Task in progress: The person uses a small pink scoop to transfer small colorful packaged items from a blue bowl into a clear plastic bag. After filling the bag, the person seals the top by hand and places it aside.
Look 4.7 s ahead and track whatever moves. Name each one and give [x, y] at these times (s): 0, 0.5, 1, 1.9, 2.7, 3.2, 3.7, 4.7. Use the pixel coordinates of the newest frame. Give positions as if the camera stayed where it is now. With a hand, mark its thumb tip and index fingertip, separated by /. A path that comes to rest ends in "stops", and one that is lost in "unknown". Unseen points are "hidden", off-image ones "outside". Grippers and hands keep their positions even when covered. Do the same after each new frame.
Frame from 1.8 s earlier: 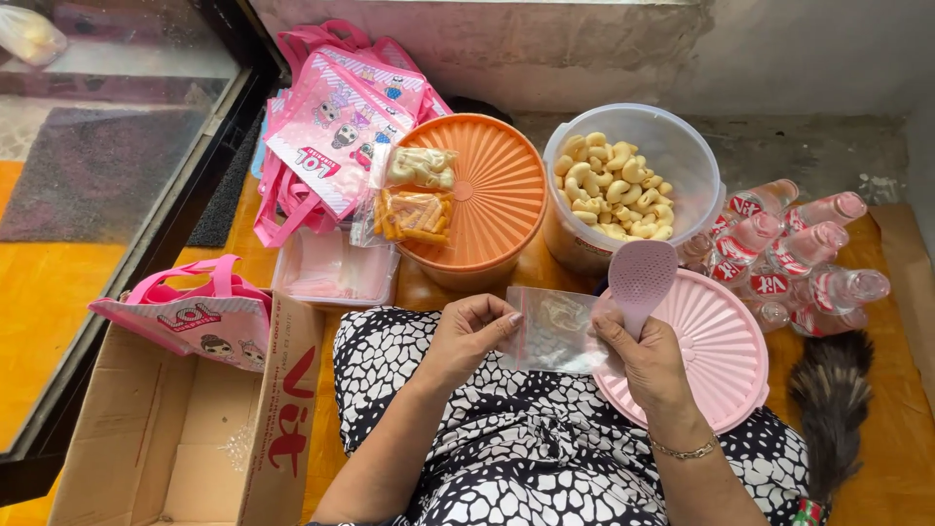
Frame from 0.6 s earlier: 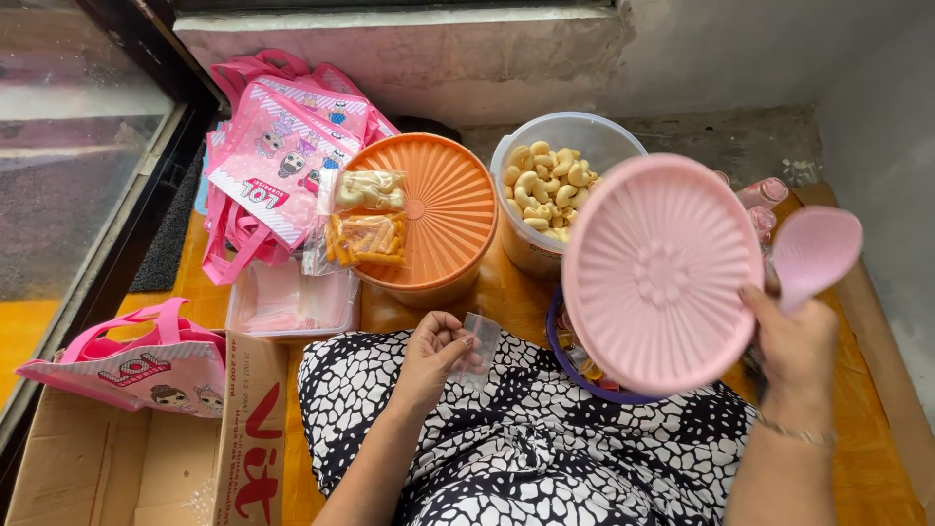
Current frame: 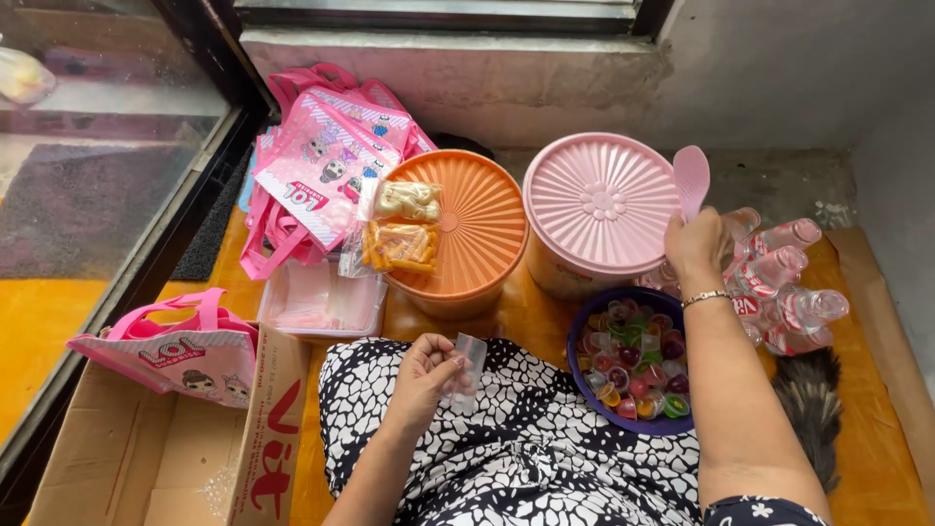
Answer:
pink plastic scoop: [691, 186] [699, 182] [538, 347] [600, 340] [606, 346] [596, 368] [565, 387] [663, 345]
small clear plastic zip bag: [466, 371] [488, 379] [530, 377] [573, 371] [578, 395] [581, 394] [565, 404] [559, 387]
left hand: [460, 358]/[449, 347] [485, 366]/[476, 354] [533, 356]/[528, 340] [564, 376]/[562, 365] [602, 436]/[580, 345] [590, 410]/[580, 366] [585, 422]/[583, 381] [580, 404]/[570, 363]
right hand: [678, 218]/[697, 218] [678, 212]/[704, 216] [524, 380]/[532, 374] [587, 384]/[582, 371] [580, 391]/[594, 378] [588, 403]/[582, 393] [567, 398]/[568, 412] [685, 354]/[680, 348]

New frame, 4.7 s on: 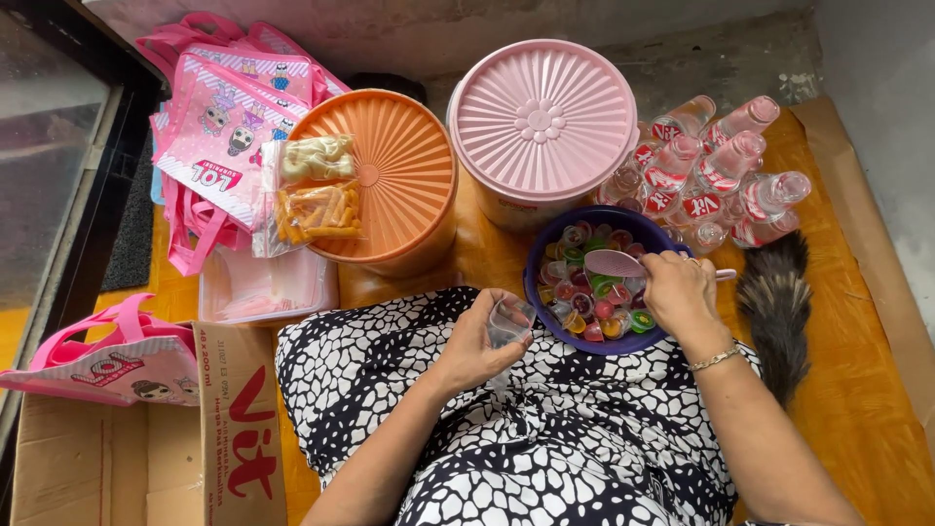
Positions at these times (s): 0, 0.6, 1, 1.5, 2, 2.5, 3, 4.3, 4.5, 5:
pink plastic scoop: [622, 266] [604, 273] [616, 280] [588, 293] [576, 314] [560, 317] [551, 323] [550, 318] [545, 315] [558, 299]
small clear plastic zip bag: [507, 333] [510, 333] [526, 328] [542, 325] [535, 328] [539, 359] [544, 354] [533, 349] [532, 337] [531, 309]
purple mini jelly cup: hidden [578, 273] [594, 277] [558, 301] hidden hidden hidden hidden hidden hidden
left hand: [529, 347]/[516, 306] [529, 355]/[522, 314] [541, 355]/[532, 312] [558, 344]/[543, 302] [557, 344]/[539, 304] [531, 341]/[550, 308] [557, 349]/[553, 320] [543, 378]/[548, 314] [544, 377]/[523, 270] [509, 297]/[525, 279]
right hand: [645, 271]/[641, 265] [626, 281]/[622, 274] [640, 287]/[633, 280] [618, 297]/[612, 291] [560, 344]/[571, 297] [568, 329]/[557, 318] [572, 331]/[558, 321] [568, 328]/[556, 317] [557, 332]/[546, 319] [558, 314]/[548, 300]

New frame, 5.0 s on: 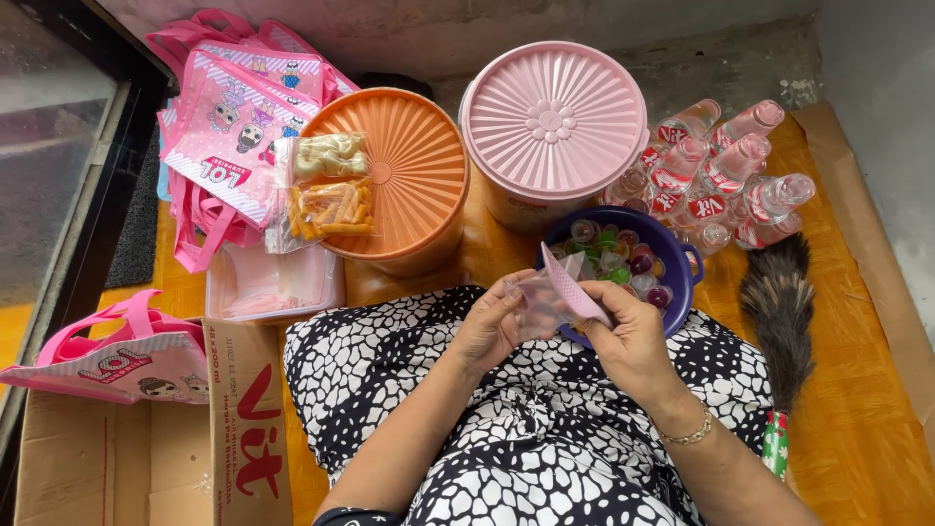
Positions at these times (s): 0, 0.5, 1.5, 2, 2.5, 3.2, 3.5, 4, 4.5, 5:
pink plastic scoop: [573, 291] [628, 305] [625, 300] [631, 291] [616, 303] [593, 311] [603, 304] [628, 289] [615, 291] [617, 284]
orange mini jelly cup: hidden [620, 327] [625, 304] [629, 297] [607, 309] [581, 315] [592, 306] [619, 295] [607, 297] [609, 289]
left hand: [521, 291]/[535, 273] [499, 281]/[513, 277] [509, 287]/[521, 282] [520, 292]/[529, 283] [527, 297]/[530, 284] [542, 300]/[542, 286] [524, 297]/[521, 286] [522, 305]/[524, 298] [524, 309]/[525, 296] [520, 297]/[523, 297]
right hand: [573, 306]/[563, 292] [656, 308]/[652, 298] [654, 303]/[646, 295] [668, 293]/[657, 287] [646, 303]/[637, 297] [623, 306]/[615, 304] [633, 304]/[621, 297] [665, 293]/[658, 290] [649, 295]/[643, 289] [652, 289]/[644, 281]

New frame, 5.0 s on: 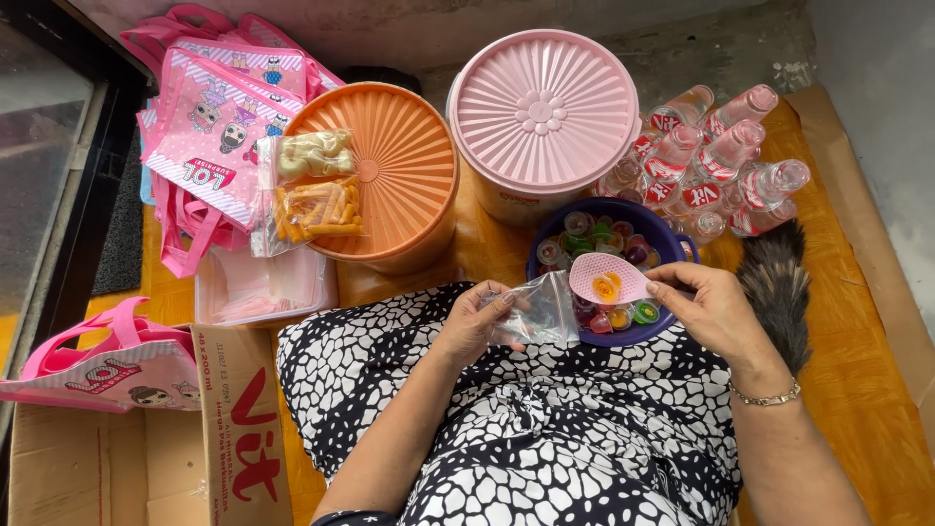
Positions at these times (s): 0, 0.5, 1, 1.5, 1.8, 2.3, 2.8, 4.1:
pink plastic scoop: [615, 281] [601, 296] [616, 280] [631, 290] [632, 289] [625, 301] [601, 317] [586, 318]
small clear plastic zip bag: [533, 311] [534, 317] [540, 311] [556, 347] [544, 321] [547, 337] [540, 355] [541, 356]
orange mini jelly cup: [606, 286] [592, 304] [609, 286] [622, 294] [625, 294] [618, 307] [595, 324] [577, 323]
left hand: [516, 297]/[520, 297] [521, 302]/[522, 296] [518, 294]/[524, 293] [563, 352]/[558, 344] [557, 339]/[552, 311] [555, 352]/[568, 327] [552, 366]/[553, 336] [560, 356]/[567, 338]
right hand: [650, 285]/[642, 277] [634, 296]/[625, 290] [648, 286]/[642, 278] [663, 295]/[659, 287] [668, 296]/[661, 286] [663, 305]/[654, 297] [634, 311]/[622, 305] [614, 308]/[605, 306]

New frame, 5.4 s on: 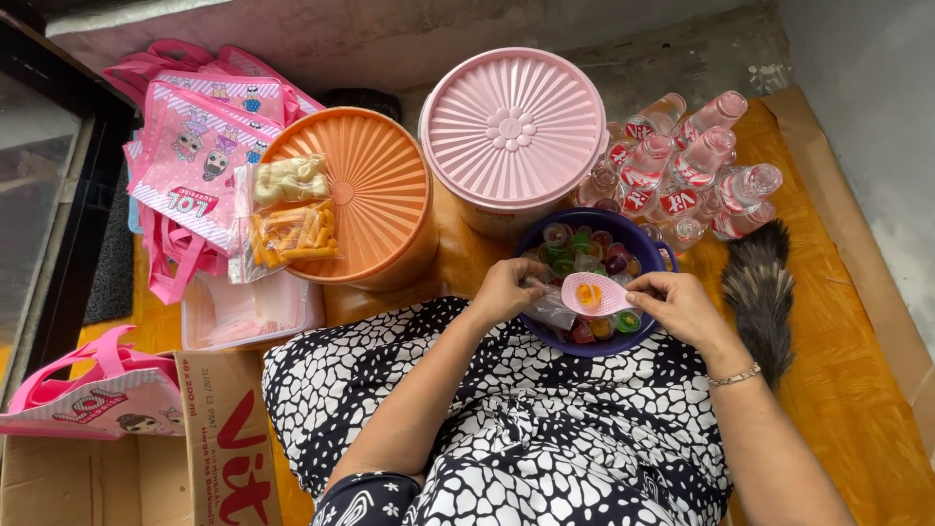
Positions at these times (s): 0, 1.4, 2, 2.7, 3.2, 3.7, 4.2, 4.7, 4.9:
pink plastic scoop: [600, 295] [607, 311] [609, 307] [610, 307] [612, 304] [622, 301] [621, 299] stops
small clear plastic zip bag: [549, 305] [537, 290] [550, 296] [546, 288] [554, 290] [555, 293] [564, 291] [572, 291] hidden
orange mini jelly cup: [589, 295] [596, 313] [600, 311] [599, 309] [602, 307] [617, 308] [617, 303] stops
left hand: [544, 298]/[547, 277] [541, 288]/[524, 250] [565, 305]/[560, 304] [560, 296]/[552, 278] [577, 308]/[562, 294] [554, 293]/[545, 269] [558, 285]/[559, 274] [574, 291]/[562, 274] [578, 295]/[578, 278]
right hand: [627, 297]/[620, 289] [637, 315]/[633, 306] [640, 313]/[635, 303] [641, 312]/[637, 303] [647, 313]/[641, 302] [656, 310]/[651, 298] [654, 307]/[650, 295] [654, 304]/[650, 294] [657, 299]/[653, 291]

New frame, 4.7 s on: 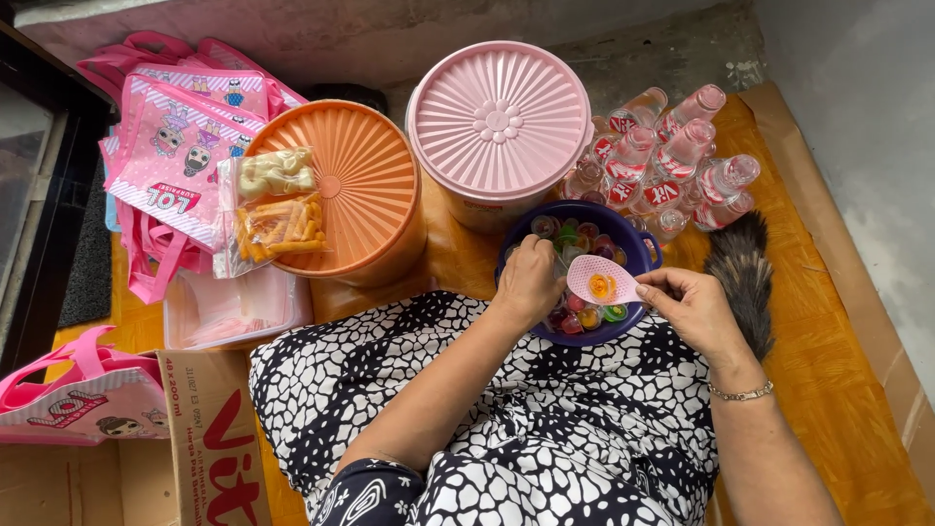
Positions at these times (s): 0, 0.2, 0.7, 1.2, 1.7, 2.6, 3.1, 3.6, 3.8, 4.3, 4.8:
pink plastic scoop: [606, 282] [609, 277] [615, 282] [608, 289] [590, 273] [583, 261] [617, 254] [601, 247] [579, 273] [583, 269] [608, 251]
small clear plastic zip bag: [560, 278] hidden hidden hidden [559, 277] [546, 276] [565, 268] [555, 281] [544, 296] [548, 296] [554, 287]
orange mini jelly cup: [602, 286] [605, 283] [606, 284] [593, 291] [571, 274] [559, 282] [552, 287] [543, 305] [548, 322] [566, 323] [540, 311]
left hand: [562, 278]/[550, 262] [566, 282]/[565, 265] [565, 286]/[580, 267] [577, 291]/[581, 256] [553, 272]/[551, 251] [536, 264]/[531, 246] [542, 258]/[518, 229] [563, 339]/[570, 289] [563, 323]/[570, 301] [550, 302]/[556, 299] [570, 340]/[557, 307]
right hand: [640, 288]/[636, 278] [642, 283]/[639, 275] [643, 287]/[641, 280] [632, 290]/[629, 287] [610, 275]/[610, 273] [564, 305]/[590, 263] [576, 272]/[580, 271] [561, 293]/[565, 277] [558, 300]/[561, 305] [559, 289]/[569, 307] [583, 285]/[584, 294]

